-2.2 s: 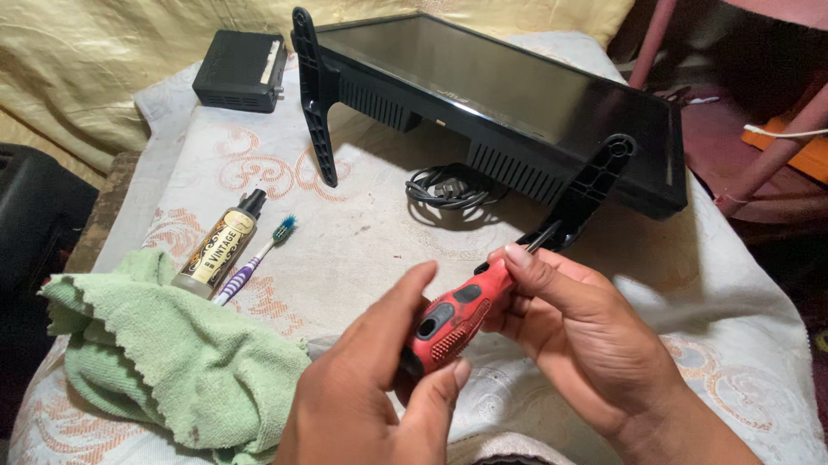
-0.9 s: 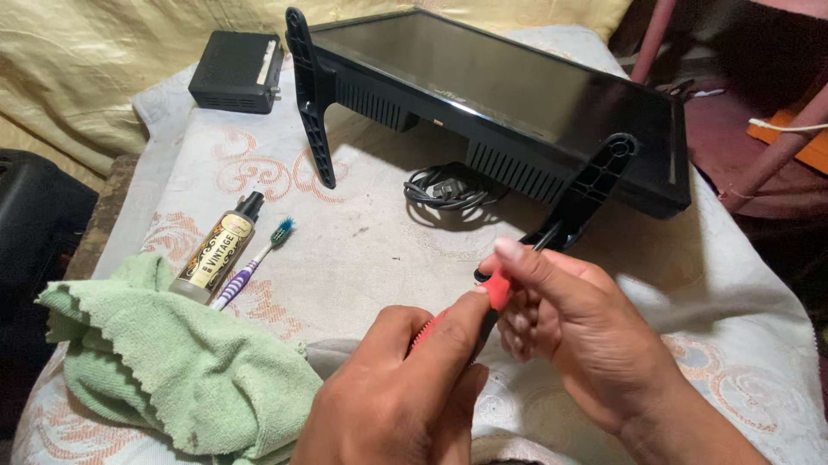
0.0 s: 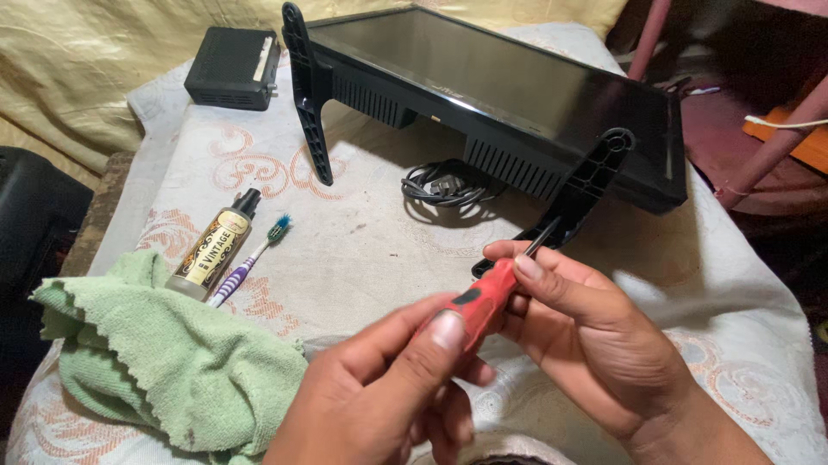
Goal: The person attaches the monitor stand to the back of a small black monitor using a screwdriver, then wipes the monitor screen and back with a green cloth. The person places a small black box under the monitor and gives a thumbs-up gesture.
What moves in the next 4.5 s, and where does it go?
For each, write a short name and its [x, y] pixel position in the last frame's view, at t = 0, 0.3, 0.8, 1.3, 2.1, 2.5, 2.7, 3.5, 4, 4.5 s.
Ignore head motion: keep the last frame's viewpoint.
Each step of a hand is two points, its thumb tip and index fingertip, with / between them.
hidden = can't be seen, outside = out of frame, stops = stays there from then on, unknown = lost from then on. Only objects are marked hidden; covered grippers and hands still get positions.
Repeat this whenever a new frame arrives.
red-handled screwdriver: [481, 300] [494, 309] [490, 308] [502, 318] [471, 322] [472, 308] [474, 311] [490, 326] [496, 324] [497, 323]
left hand: [444, 325]/[475, 309] [489, 383]/[473, 300] [442, 323]/[506, 343] [510, 373]/[489, 321] [422, 343]/[457, 384] [442, 329]/[473, 336] [422, 298]/[483, 325] [503, 373]/[469, 328] [477, 303]/[525, 358] [512, 352]/[493, 296]
right hand: [533, 261]/[494, 259] [536, 256]/[498, 258] [529, 256]/[498, 258] [602, 239]/[583, 247] [599, 245]/[567, 234] [588, 247]/[561, 240] [553, 256]/[554, 236] [554, 250]/[553, 233] [554, 246]/[553, 217] [556, 250]/[555, 224]

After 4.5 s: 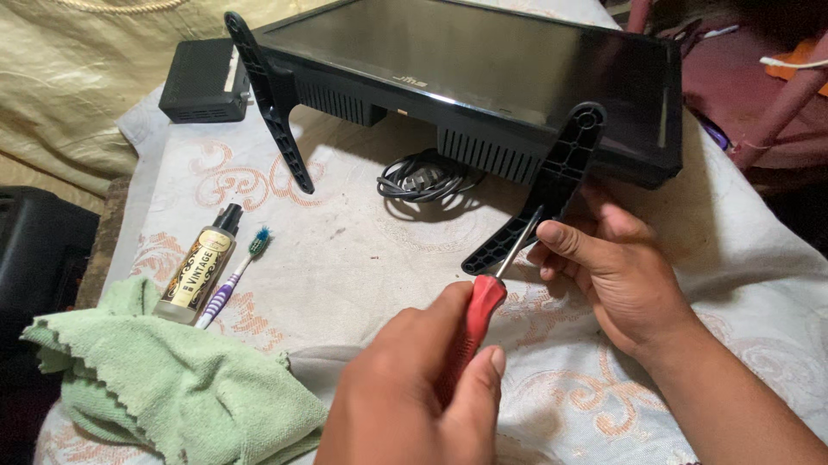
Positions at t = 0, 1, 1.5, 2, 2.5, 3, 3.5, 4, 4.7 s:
red-handled screwdriver: [476, 314] [482, 320] [481, 324] [479, 315] [471, 318] [482, 302] [467, 306] [490, 293] [477, 313]
left hand: [492, 344]/[473, 284] [501, 350]/[506, 316] [450, 314]/[498, 319] [492, 337]/[477, 290] [449, 302]/[494, 307] [493, 330]/[476, 286] [437, 288]/[482, 293] [487, 333]/[481, 274] [463, 282]/[502, 292]

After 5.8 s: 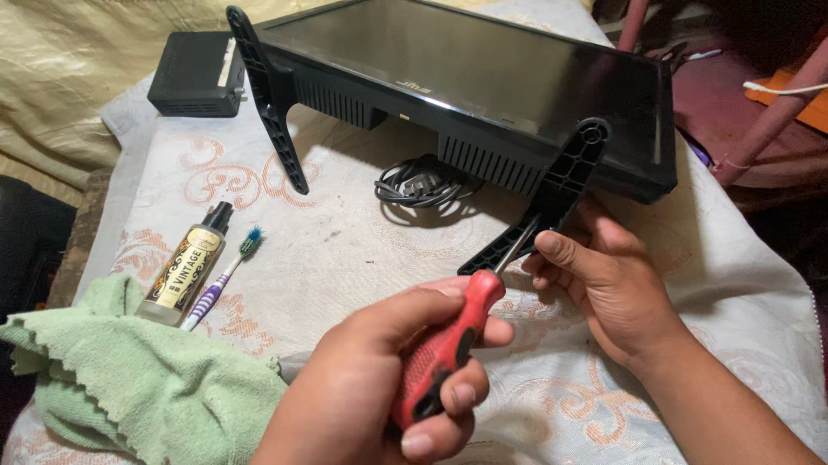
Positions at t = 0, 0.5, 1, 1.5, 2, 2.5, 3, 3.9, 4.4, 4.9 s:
red-handled screwdriver: [470, 311] [477, 298] [491, 295] [478, 299] [489, 305] [482, 310] [486, 310] [479, 300] [492, 303] [499, 300]
left hand: [445, 300]/[481, 312] [484, 307]/[489, 293] [491, 320]/[481, 266] [414, 293]/[497, 298] [481, 351]/[489, 320] [476, 333]/[500, 319] [483, 357]/[478, 310] [458, 332]/[476, 307] [504, 370]/[469, 300] [504, 361]/[507, 311]
right hand: [545, 236]/[544, 205] [554, 232]/[542, 242] [519, 242]/[505, 281] [526, 244]/[509, 261] [521, 245]/[497, 280] [512, 262]/[482, 283] [520, 244]/[495, 283] [517, 250]/[490, 274] [526, 241]/[504, 269] [529, 244]/[501, 257]

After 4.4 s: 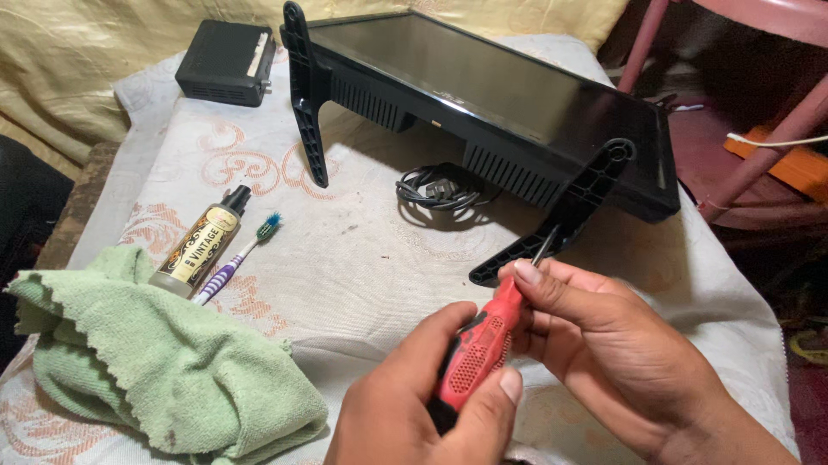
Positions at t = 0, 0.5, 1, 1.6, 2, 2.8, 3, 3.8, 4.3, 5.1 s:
red-handled screwdriver: [495, 320] [503, 317] [498, 328] [503, 329] [517, 319] [529, 302] [525, 306] [526, 301] [523, 302] [518, 291]
left hand: [505, 383]/[474, 315] [508, 374]/[509, 329] [516, 362]/[498, 324] [515, 356]/[528, 332] [525, 346]/[540, 329] [501, 300]/[541, 317] [497, 312]/[537, 323] [521, 323]/[547, 313] [527, 333]/[536, 297] [533, 320]/[542, 316]
right hand: [531, 266]/[507, 289] [534, 268]/[506, 278] [513, 273]/[512, 305] [515, 279]/[516, 306] [527, 268]/[529, 294] [555, 242]/[529, 285] [549, 246]/[527, 287] [550, 256]/[531, 287] [551, 257]/[530, 281] [557, 243]/[526, 264]

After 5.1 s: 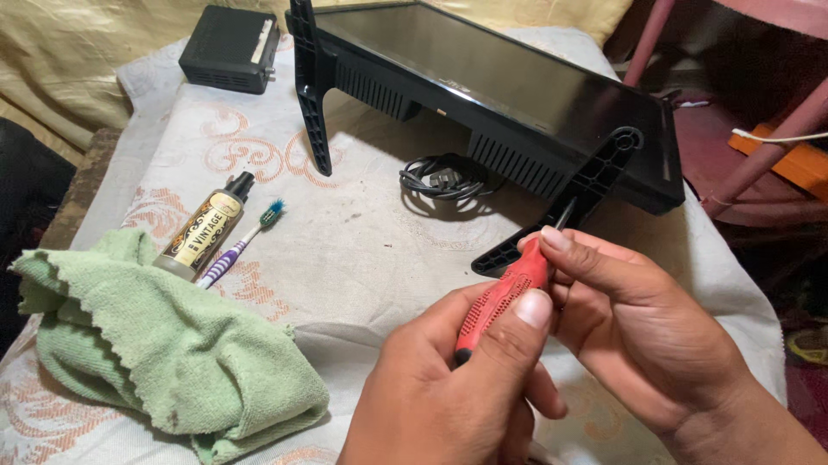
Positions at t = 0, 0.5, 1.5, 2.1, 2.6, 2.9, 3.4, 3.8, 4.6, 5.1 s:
red-handled screwdriver: [520, 282] [523, 288] [395, 301] [296, 254] [383, 359] stops
light green cloth: [166, 344] [166, 344] [166, 344] [166, 344] [240, 374] [393, 251] [472, 281] [632, 271] [627, 245] [614, 199]
left hand: [536, 308]/[544, 306] [542, 333]/[533, 297] [366, 338]/[380, 319] [312, 283]/[307, 273] [316, 259]/[316, 273] [330, 218]/[373, 240] [421, 181]/[452, 166] [477, 224]/[497, 209] [603, 274]/[592, 240] [590, 302]/[590, 273]
right hand: [560, 234]/[528, 254] [564, 242]/[532, 256] [434, 304]/[430, 323] [305, 387]/[326, 360] [336, 339]/[328, 338] [486, 175]/[454, 177] [489, 195]/[439, 169] [586, 207]/[572, 138] [588, 228]/[600, 195] [585, 190]/[585, 177]

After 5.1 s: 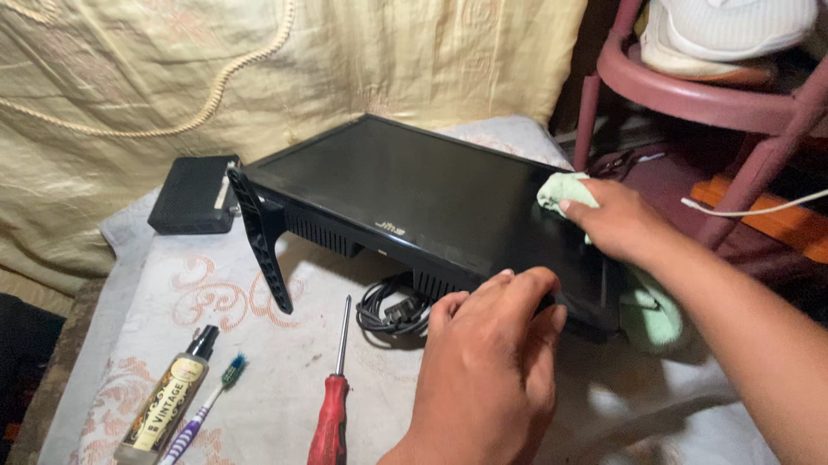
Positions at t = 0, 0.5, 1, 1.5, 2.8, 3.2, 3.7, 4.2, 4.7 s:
light green cloth: [585, 213] [588, 268] [578, 200] [540, 201] [541, 222] [495, 254] [495, 227] [559, 184] [535, 246]
left hand: [554, 318]/[550, 291] [563, 326]/[558, 291] [566, 342]/[566, 300] [572, 338]/[571, 300] [573, 346]/[577, 299] [582, 360]/[578, 302] [570, 322]/[558, 311] [503, 311]/[503, 313] [484, 270]/[468, 231]
right hand: [564, 206]/[564, 193] [563, 263]/[560, 228] [565, 198]/[573, 174] [519, 213]/[525, 180] [534, 226]/[533, 205] [482, 250]/[462, 232] [461, 231]/[464, 193] [551, 182]/[573, 162] [501, 161]/[481, 195]

